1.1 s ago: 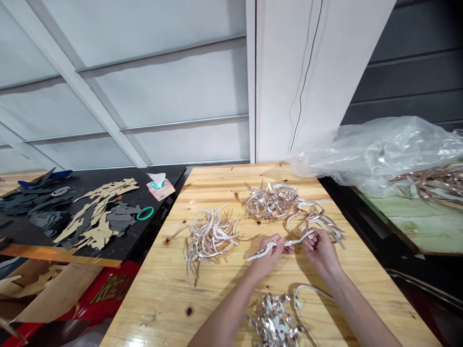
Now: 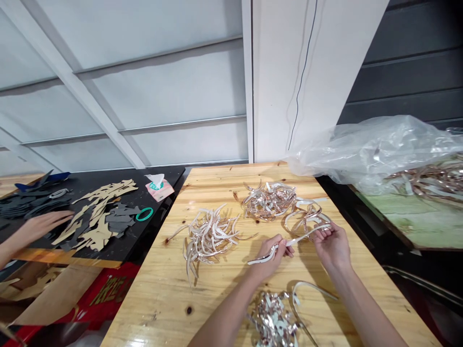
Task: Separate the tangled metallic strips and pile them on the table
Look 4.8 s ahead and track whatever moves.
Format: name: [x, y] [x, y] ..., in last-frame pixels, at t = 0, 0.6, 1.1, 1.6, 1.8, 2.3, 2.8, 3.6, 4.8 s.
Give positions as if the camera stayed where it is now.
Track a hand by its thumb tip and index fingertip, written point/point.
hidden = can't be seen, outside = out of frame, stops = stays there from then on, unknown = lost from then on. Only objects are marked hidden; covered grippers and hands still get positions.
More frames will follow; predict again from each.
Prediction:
white and rose-gold strip: [282, 246] [269, 237] [266, 234] [260, 236] [252, 231] [219, 228] hidden hidden hidden
white and rose-gold strip: [296, 284] [296, 284] [296, 284] [296, 284] [296, 284] [296, 284] [296, 284] [296, 284] [277, 240]
left hand: [287, 241]/[292, 252] [264, 232]/[275, 238] [271, 231]/[279, 247] [270, 233]/[274, 240] [259, 227]/[265, 235] [230, 220]/[241, 226] [255, 230]/[263, 241] [257, 230]/[264, 242] [283, 246]/[282, 244]
right hand: [327, 221]/[334, 231] [287, 231]/[300, 232] [282, 237]/[291, 233] [278, 242]/[283, 239] [274, 248]/[278, 244] [273, 322]/[266, 330] [282, 335]/outside [290, 346]/[287, 336] [292, 253]/[290, 256]

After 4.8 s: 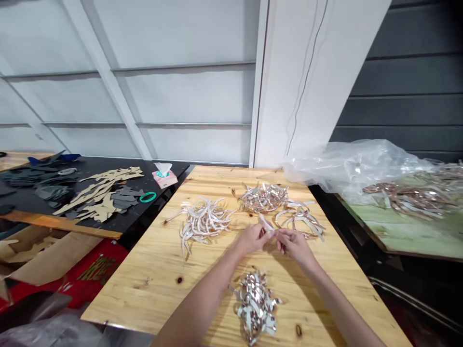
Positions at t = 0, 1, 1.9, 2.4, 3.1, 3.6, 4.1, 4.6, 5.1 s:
white and rose-gold strip: [267, 226] [257, 223] [263, 223] [261, 221] [263, 223] [264, 217] [276, 233] stops
left hand: [272, 230]/[271, 231] [265, 220]/[264, 228] unknown
right hand: [278, 233]/[277, 240] [272, 233]/[268, 244] [276, 233]/[270, 242] [274, 237]/[265, 237] [276, 232]/[272, 235] [276, 235]/[274, 240] [279, 238]/[281, 247] [291, 233]/[295, 242] [277, 232]/[281, 243]

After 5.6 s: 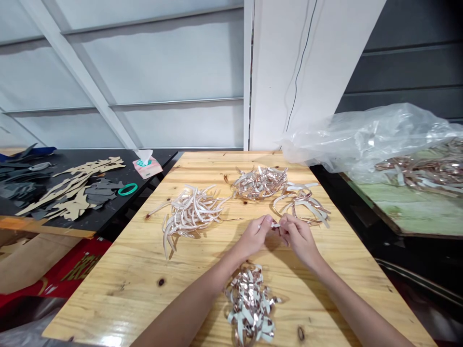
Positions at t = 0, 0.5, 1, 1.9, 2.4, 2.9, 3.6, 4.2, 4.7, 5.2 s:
white and rose-gold strip: [274, 225] [276, 227] [276, 228] [278, 222] [264, 216] [263, 221] [263, 227] [258, 220] [259, 221] [261, 218]
left hand: [273, 217]/[273, 232] [273, 217]/[276, 234] [275, 221]/[273, 238] [273, 214]/[278, 230] [261, 212]/[270, 218] [270, 220]/[273, 227] [275, 222]/[276, 235] [264, 215]/[271, 224] [265, 217]/[270, 226] [271, 218]/[273, 230]
right hand: [280, 221]/[285, 234] [290, 218]/[298, 230] [290, 218]/[298, 231] [313, 210]/[321, 222] [295, 207]/[290, 211] [276, 222]/[277, 232] [286, 217]/[293, 230] [307, 204]/[303, 215] [271, 222]/[275, 234] [276, 221]/[281, 233]

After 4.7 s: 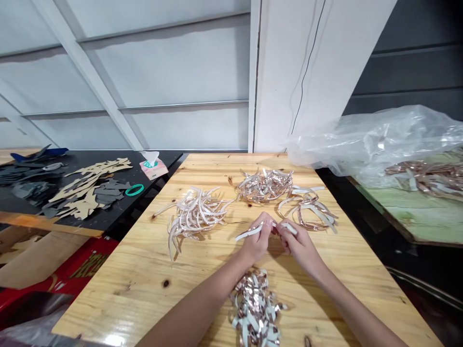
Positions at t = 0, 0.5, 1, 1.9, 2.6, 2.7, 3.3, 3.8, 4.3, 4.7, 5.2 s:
white and rose-gold strip: [265, 225] [267, 221] [271, 222] [268, 228] [270, 226] [271, 226] [261, 219] [260, 227] [236, 224] [210, 213] hidden
left hand: [271, 221]/[276, 230] [277, 221]/[279, 234] [277, 220]/[280, 231] [278, 223]/[285, 242] [278, 221]/[281, 238] [277, 220]/[279, 238] [276, 219]/[278, 239] [278, 221]/[275, 235] [253, 206]/[253, 217] [222, 198]/[235, 206] [248, 208]/[252, 221]
right hand: [277, 225]/[281, 238] [282, 224]/[287, 237] [295, 219]/[303, 232] [291, 227]/[296, 243] [308, 219]/[316, 234] [312, 218]/[319, 233] [292, 228]/[297, 229] [278, 226]/[278, 227] [271, 233]/[267, 239] [244, 298]/[231, 290] [241, 298]/[230, 300]

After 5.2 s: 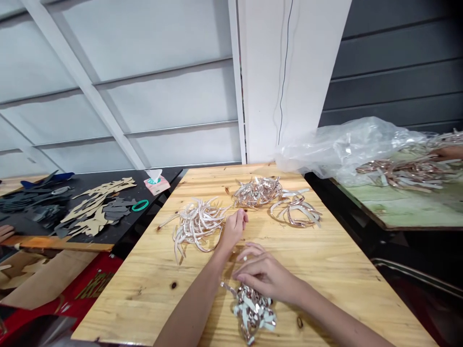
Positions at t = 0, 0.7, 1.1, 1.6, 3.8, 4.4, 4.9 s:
white and rose-gold strip: hidden hidden hidden [296, 215] [254, 220] stops
left hand: [242, 211]/[248, 222] [249, 213]/[251, 225] [253, 215]/[254, 228] [259, 218]/[259, 229] [263, 216]/[265, 227] [263, 214]/[263, 227] [264, 214]/[264, 232]
right hand: [239, 281]/[231, 285] [243, 278]/[230, 273] [271, 232]/[265, 228] [288, 212]/[285, 210] [269, 228]/[260, 227] stops

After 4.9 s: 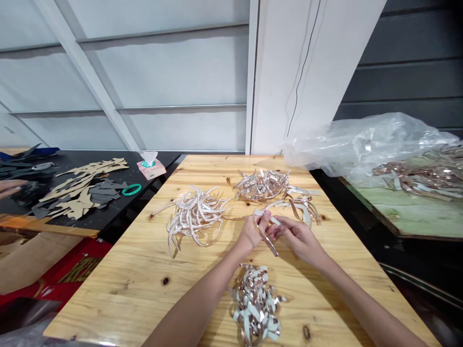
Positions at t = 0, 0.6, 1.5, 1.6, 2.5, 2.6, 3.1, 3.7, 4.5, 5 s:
white and rose-gold strip: [258, 215] [263, 220] [261, 220] [263, 220] [262, 213] [262, 217] [278, 225] [282, 228] stops
left hand: [272, 211]/[270, 230] [274, 216]/[269, 232] [273, 214]/[269, 230] [275, 217]/[271, 232] [272, 215]/[263, 229] [274, 217]/[269, 228] [279, 224]/[280, 236] [279, 223]/[282, 231] [283, 227]/[280, 234] [278, 220]/[286, 236]
right hand: [278, 226]/[266, 221] [278, 223]/[273, 224] [279, 223]/[274, 228] [280, 223]/[275, 227] [279, 228]/[277, 236] [278, 230]/[276, 238] [281, 231]/[281, 240] [294, 228]/[295, 235] [282, 227]/[287, 240] [290, 221]/[297, 235]

